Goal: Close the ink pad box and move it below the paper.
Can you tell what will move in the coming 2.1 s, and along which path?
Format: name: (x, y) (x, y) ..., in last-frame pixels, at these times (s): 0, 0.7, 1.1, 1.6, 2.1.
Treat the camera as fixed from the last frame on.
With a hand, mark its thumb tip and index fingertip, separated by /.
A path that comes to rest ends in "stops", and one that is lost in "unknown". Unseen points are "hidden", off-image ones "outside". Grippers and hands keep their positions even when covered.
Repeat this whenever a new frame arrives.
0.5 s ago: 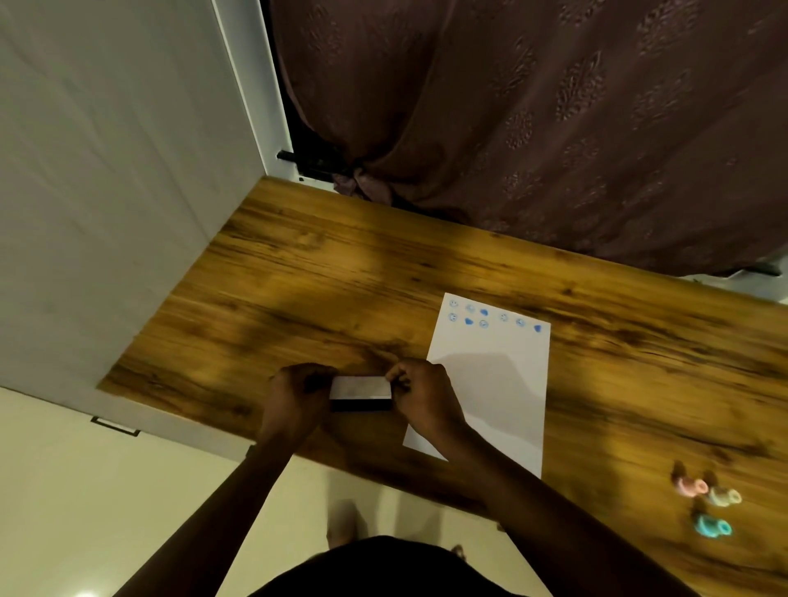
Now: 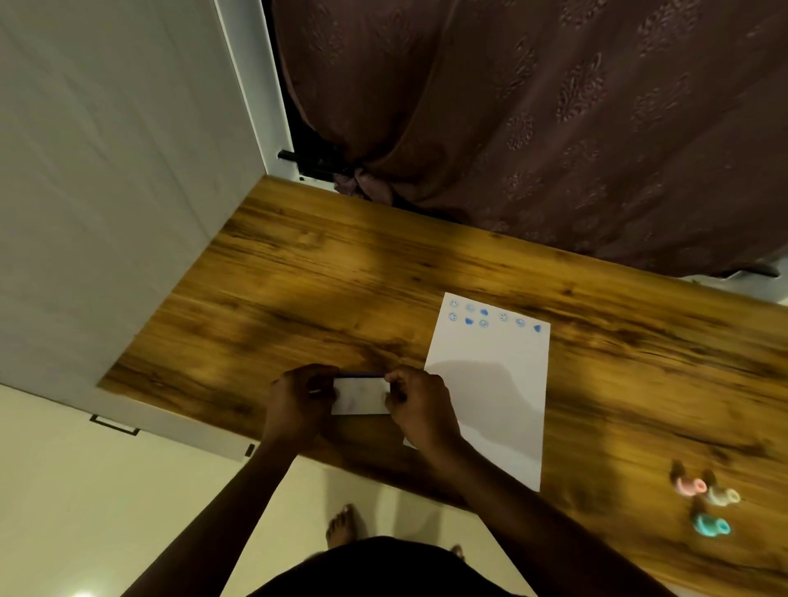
ink pad box with white lid: (361, 396) (362, 393) (410, 369) (569, 404) (609, 446)
left hand: (333, 392)/(334, 373) (335, 390)/(333, 386) (383, 366)/(381, 360) (537, 396)/(535, 376) (581, 432)/(581, 428)
right hand: (383, 390)/(384, 374) (387, 389)/(390, 378) (440, 372)/(443, 358) (603, 418)/(605, 405) (648, 466)/(647, 455)

